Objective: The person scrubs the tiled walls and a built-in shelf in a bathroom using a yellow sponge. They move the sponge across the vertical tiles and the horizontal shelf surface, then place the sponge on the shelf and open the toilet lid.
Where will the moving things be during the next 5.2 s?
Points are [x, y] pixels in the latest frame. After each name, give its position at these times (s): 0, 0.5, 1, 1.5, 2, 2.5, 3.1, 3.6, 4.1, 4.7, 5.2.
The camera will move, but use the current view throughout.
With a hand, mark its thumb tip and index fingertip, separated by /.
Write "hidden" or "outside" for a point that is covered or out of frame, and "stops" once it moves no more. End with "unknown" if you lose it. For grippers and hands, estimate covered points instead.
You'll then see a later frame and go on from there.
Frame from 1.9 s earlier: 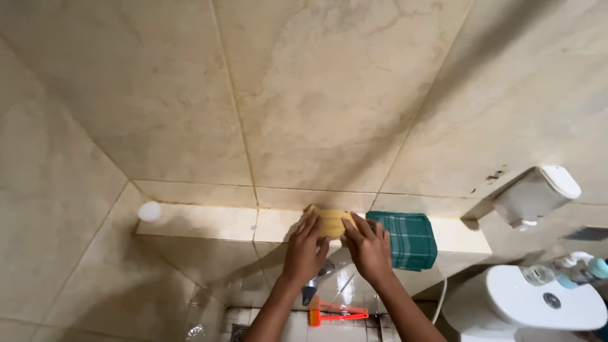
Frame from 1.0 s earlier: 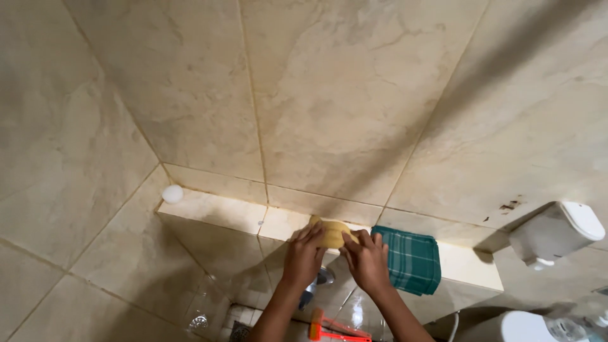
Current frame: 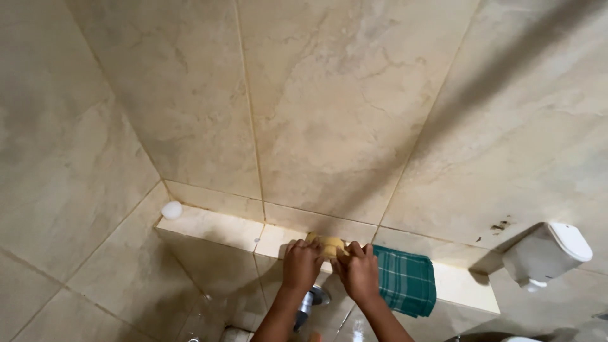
yellow sponge: [330, 247] [326, 255] [325, 248] [324, 256] [326, 260] [326, 254] [327, 252] [285, 243] [201, 228] [180, 229] [222, 234]
left hand: [323, 259]/[322, 247] [330, 271]/[315, 251] [329, 261]/[319, 251] [324, 267]/[318, 262] [318, 276]/[320, 259] [318, 267]/[321, 264] [321, 280]/[321, 249] [279, 264]/[277, 239] [192, 246]/[195, 225] [173, 246]/[177, 226] [209, 250]/[217, 232]
right hand: [334, 260]/[336, 251] [340, 273]/[335, 256] [337, 263]/[335, 251] [335, 270]/[334, 260] [329, 270]/[340, 261] [332, 267]/[341, 256] [337, 270]/[338, 249] [297, 260]/[294, 240] [212, 243]/[207, 224] [187, 243]/[183, 225] [229, 249]/[225, 233]

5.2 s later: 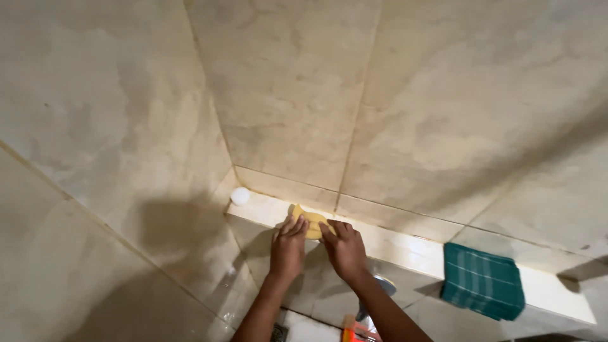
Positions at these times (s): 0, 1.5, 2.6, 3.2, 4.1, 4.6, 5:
yellow sponge: [313, 224] [421, 268] [412, 250] [398, 243] [367, 228] [349, 233] [339, 221]
left hand: [299, 239]/[306, 221] [402, 283]/[413, 264] [397, 261]/[407, 249] [383, 256]/[393, 240] [353, 240]/[362, 227] [334, 244]/[342, 231] [331, 228]/[335, 218]
right hand: [323, 240]/[320, 224] [436, 286]/[432, 270] [422, 269]/[422, 254] [408, 261]/[407, 246] [376, 244]/[375, 231] [359, 248]/[355, 236] [346, 235]/[347, 223]

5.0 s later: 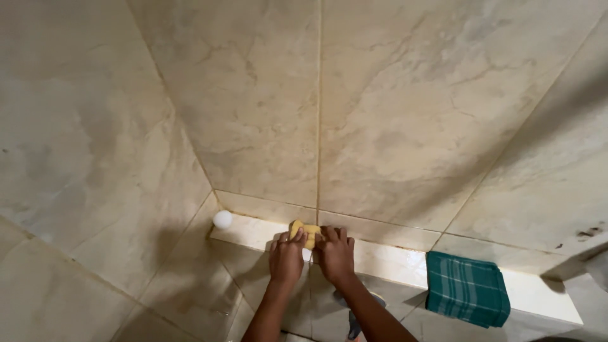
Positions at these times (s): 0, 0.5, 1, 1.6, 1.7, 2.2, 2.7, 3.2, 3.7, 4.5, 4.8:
yellow sponge: [309, 236] [290, 241] [277, 250] [268, 233] [271, 239] [328, 259] [390, 263] [395, 265] [398, 253] [404, 249] [402, 246]
left hand: [301, 243]/[305, 233] [277, 257]/[285, 239] [268, 265]/[272, 249] [258, 243]/[263, 232] [257, 255]/[265, 238] [315, 275]/[322, 257] [374, 276]/[382, 261] [379, 277]/[387, 262] [398, 268]/[388, 249] [399, 248]/[396, 254] [397, 249]/[392, 250]
right hand: [315, 249]/[316, 238] [298, 257]/[296, 243] [287, 261]/[284, 248] [275, 247]/[274, 236] [280, 254]/[277, 241] [342, 277]/[336, 259] [403, 280]/[399, 262] [409, 284]/[405, 265] [407, 270]/[405, 255] [410, 259]/[412, 254] [409, 257]/[409, 254]

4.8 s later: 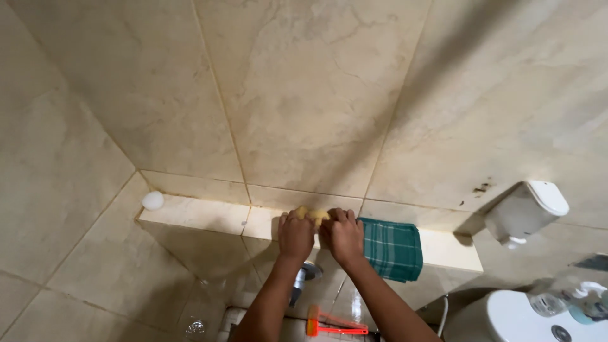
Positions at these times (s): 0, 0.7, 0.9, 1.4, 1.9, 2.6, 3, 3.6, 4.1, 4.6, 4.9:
yellow sponge: [317, 217] [321, 222] [320, 221] [322, 217] [319, 221] [317, 218] [316, 215] [317, 240] [317, 240] [302, 264] [247, 295]
left hand: [312, 220]/[310, 222] [329, 234]/[310, 224] [325, 234]/[312, 224] [326, 225]/[318, 224] [307, 237]/[312, 226] [309, 225]/[311, 225] [311, 219]/[311, 223] [307, 255]/[311, 242] [306, 249]/[313, 235] [297, 281]/[294, 249] [243, 316]/[227, 278]
right hand: [323, 227]/[324, 224] [336, 245]/[329, 224] [335, 243]/[329, 225] [331, 228]/[327, 219] [321, 237]/[330, 234] [321, 226]/[330, 221] [322, 222]/[330, 220] [329, 255]/[329, 245] [328, 252]/[321, 234] [322, 275]/[310, 253] [277, 304]/[257, 281]

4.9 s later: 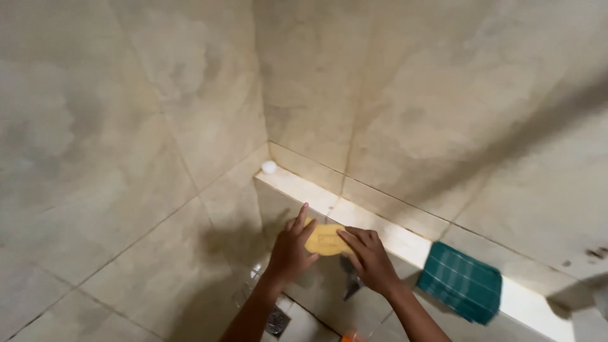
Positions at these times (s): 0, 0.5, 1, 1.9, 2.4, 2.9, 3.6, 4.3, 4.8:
yellow sponge: [327, 239] [252, 235] [187, 229] [85, 131] [42, 62] [7, 12] [105, 148] [102, 130] [127, 164]
left hand: [317, 256]/[315, 221] [238, 248]/[234, 220] [186, 251]/[155, 212] [86, 166]/[23, 134] [55, 104]/outside [10, 55]/outside [110, 179]/[72, 157] [101, 160]/[70, 134] [132, 192]/[99, 172]
right hand: [348, 256]/[339, 230] [261, 254]/[264, 216] [204, 241]/[206, 214] [121, 138]/[115, 110] [76, 69]/[66, 41] [44, 16]/outside [128, 156]/[118, 132] [131, 134]/[122, 115] [150, 159]/[141, 143]

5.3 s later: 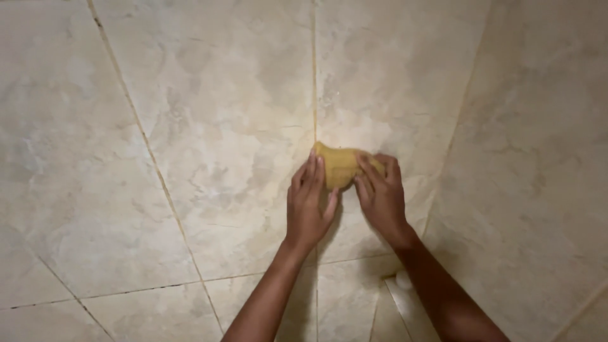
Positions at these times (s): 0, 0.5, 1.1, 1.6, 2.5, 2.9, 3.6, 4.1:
yellow sponge: [342, 166] [325, 254] [318, 197] [315, 139] [303, 210] [277, 153] [283, 282] [296, 283]
left hand: [335, 191]/[319, 155] [316, 280]/[309, 256] [317, 218]/[299, 185] [302, 159]/[291, 124] [299, 240]/[283, 207] [268, 180]/[249, 141] [275, 317]/[269, 287] [295, 316]/[281, 288]
right hand: [356, 178]/[359, 155] [341, 266]/[338, 248] [335, 201]/[334, 183] [327, 158]/[332, 130] [321, 215]/[322, 198] [294, 167]/[294, 140] [298, 290]/[297, 280] [312, 291]/[310, 276]

